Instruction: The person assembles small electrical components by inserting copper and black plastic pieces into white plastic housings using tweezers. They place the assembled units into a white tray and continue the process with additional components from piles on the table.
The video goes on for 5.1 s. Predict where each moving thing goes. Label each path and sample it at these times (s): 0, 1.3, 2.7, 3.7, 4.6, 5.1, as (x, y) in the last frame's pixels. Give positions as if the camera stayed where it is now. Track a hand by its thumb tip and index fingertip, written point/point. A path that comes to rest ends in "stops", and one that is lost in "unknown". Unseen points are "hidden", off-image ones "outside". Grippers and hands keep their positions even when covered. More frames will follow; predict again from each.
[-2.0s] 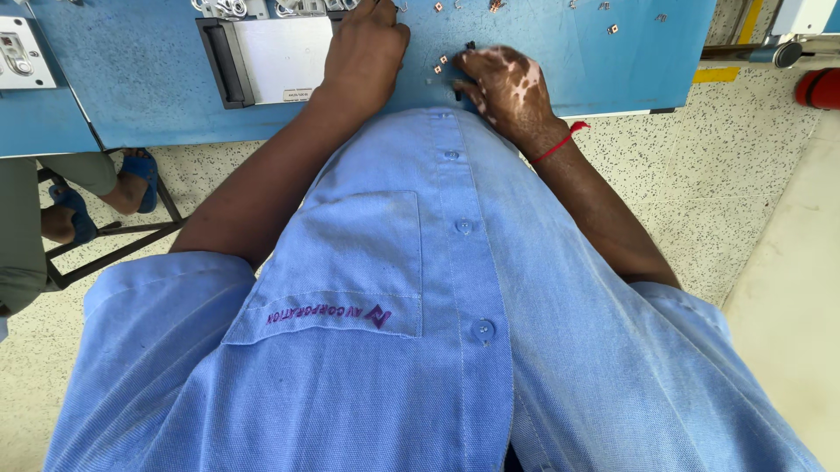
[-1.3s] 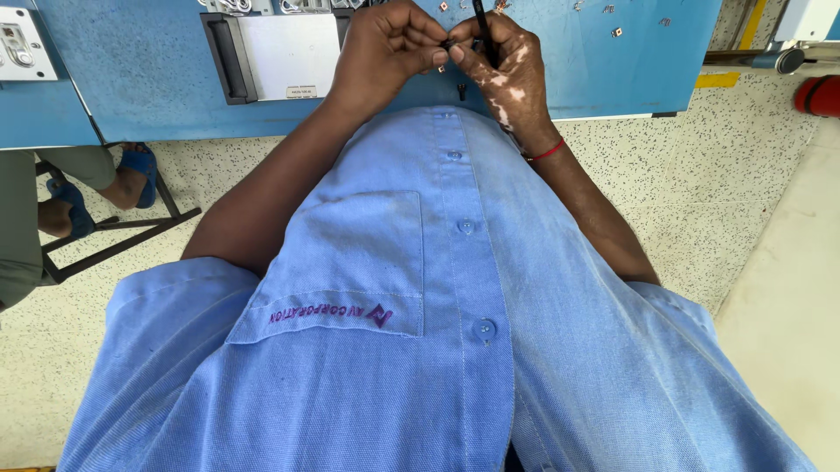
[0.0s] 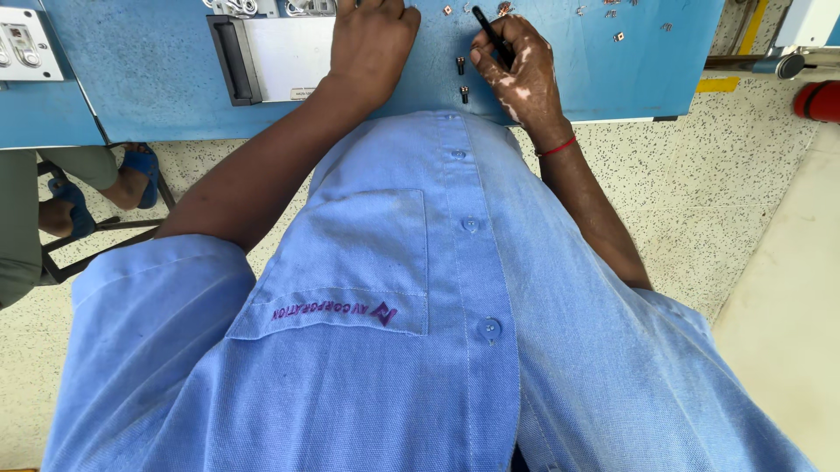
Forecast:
black tweezers: (491, 34) (484, 50) (504, 20) (504, 22) (464, 25) (468, 2)
left hand: (405, 36)/(407, 26) (404, 12)/outside (386, 23)/(382, 15) (403, 25)/(419, 6) (428, 46)/(425, 19) (401, 50)/(411, 28)
right hand: (471, 55)/(480, 48) (477, 81)/(482, 71) (487, 33)/(499, 31) (478, 37)/(495, 17) (461, 35)/(465, 16) (473, 13)/outside

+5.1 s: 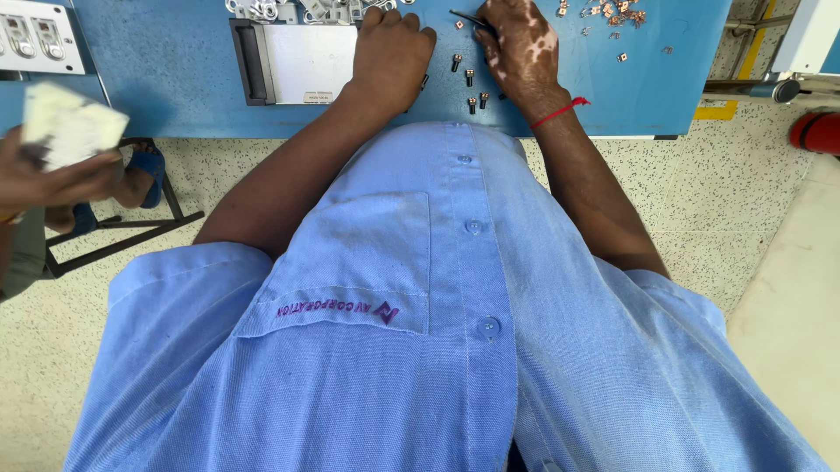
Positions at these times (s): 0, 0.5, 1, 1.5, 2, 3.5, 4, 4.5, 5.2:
black tweezers: (475, 22) (524, 31) (490, 43) (488, 33) (452, 15) (470, 67) (489, 69) (463, 100) (524, 16)
small black plastic piece: hidden hidden (463, 48) (464, 60) (465, 69) hidden hidden hidden hidden
left hand: (409, 65)/(419, 45) (413, 72)/(421, 64) (455, 44)/(457, 40) (433, 63)/(443, 46) (434, 70)/(427, 57) (454, 46)/(466, 57) (432, 151)/(435, 145) (423, 160)/(420, 161) (409, 115)/(410, 102)
right hand: (479, 33)/(484, 19) (506, 43)/(511, 39) (469, 51)/(483, 31) (471, 38)/(478, 18) (459, 28)/(461, 13) (449, 64)/(455, 60) (480, 76)/(484, 59) (469, 106)/(462, 91) (519, 26)/(523, 15)

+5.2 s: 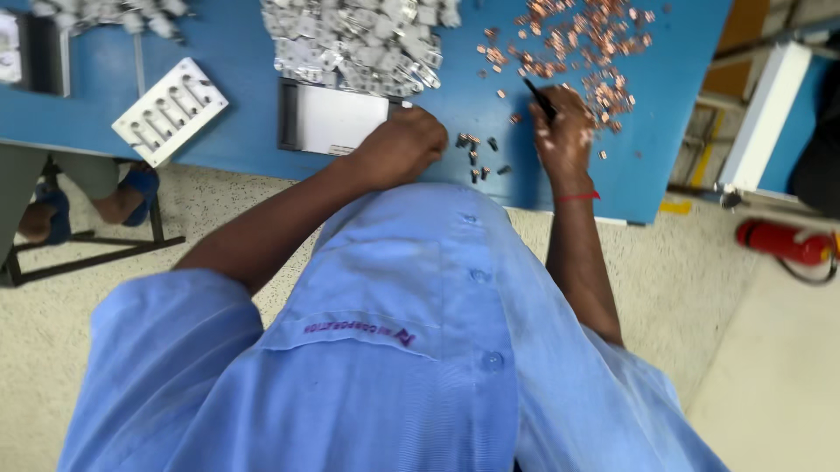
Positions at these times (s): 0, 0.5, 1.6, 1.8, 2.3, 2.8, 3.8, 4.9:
black tweezers: (539, 100) (513, 84) (491, 133) (501, 97) (529, 74) (557, 99) (558, 93) (551, 83)
left hand: (432, 161)/(435, 150) (454, 122)/(457, 116) (434, 140)/(440, 118) (430, 137)/(440, 118) (431, 139)/(442, 119) (437, 140)/(440, 133) stops
right hand: (534, 107)/(539, 99) (509, 97)/(525, 91) (494, 139)/(497, 132) (501, 105)/(506, 96) (519, 85)/(526, 74) (548, 106)/(552, 98) (551, 101)/(554, 98) (536, 93)/(534, 82)

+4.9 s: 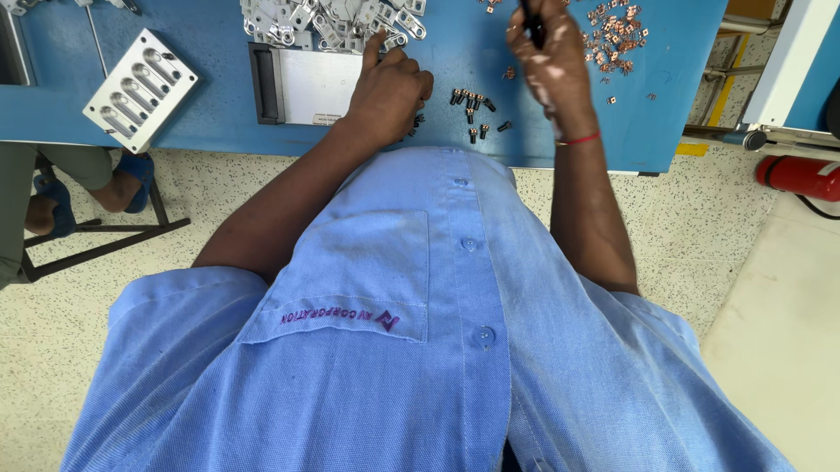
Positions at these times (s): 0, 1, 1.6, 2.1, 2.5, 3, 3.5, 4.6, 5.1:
black tweezers: (532, 21) (638, 23) (538, 21) hidden hidden hidden hidden (471, 20) (461, 19)
right hand: (515, 36)/(511, 23) (606, 25)/(620, 15) (528, 32)/(538, 18) (599, 28)/(595, 20) (597, 34)/(591, 24) (543, 19)/(540, 19) (507, 21)/(504, 16) (464, 23)/(475, 23) (454, 37)/(459, 18)

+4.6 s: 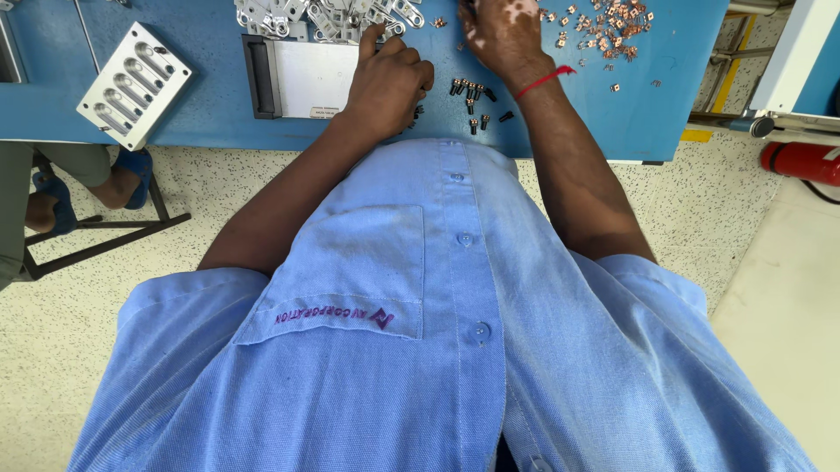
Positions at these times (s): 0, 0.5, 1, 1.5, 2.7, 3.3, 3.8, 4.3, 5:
black tweezers: (470, 7) (459, 6) (436, 8) hidden hidden (610, 28) (534, 30) (590, 46) (623, 34)
right hand: (463, 10)/(474, 9) (452, 24)/(457, 5) (448, 29)/(455, 10) (515, 5)/(511, 14) unknown

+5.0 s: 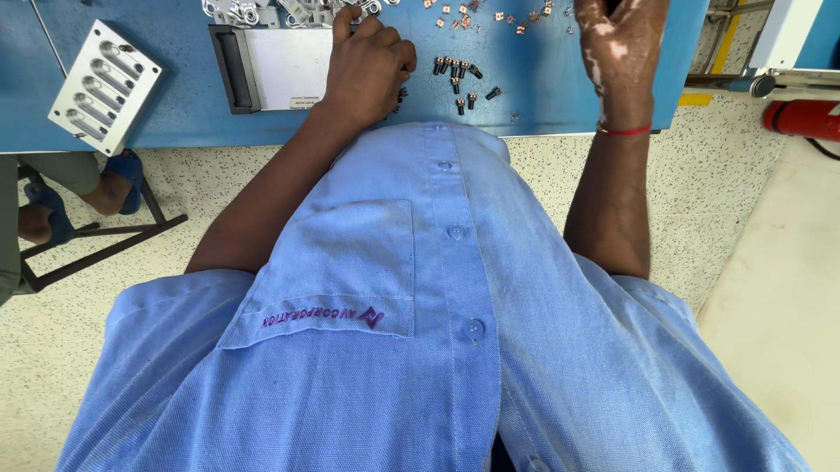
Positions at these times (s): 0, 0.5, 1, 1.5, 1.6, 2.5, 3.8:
black tweezers: (610, 7) (490, 9) (584, 26) (584, 24) (609, 28) (466, 19) (456, 41)
right hand: (582, 4)/outside (482, 15)/(493, 16) (554, 39)/(565, 25) (552, 21)/(559, 15) (580, 28)/(583, 21) (468, 36)/(482, 23) (436, 49)/(447, 49)

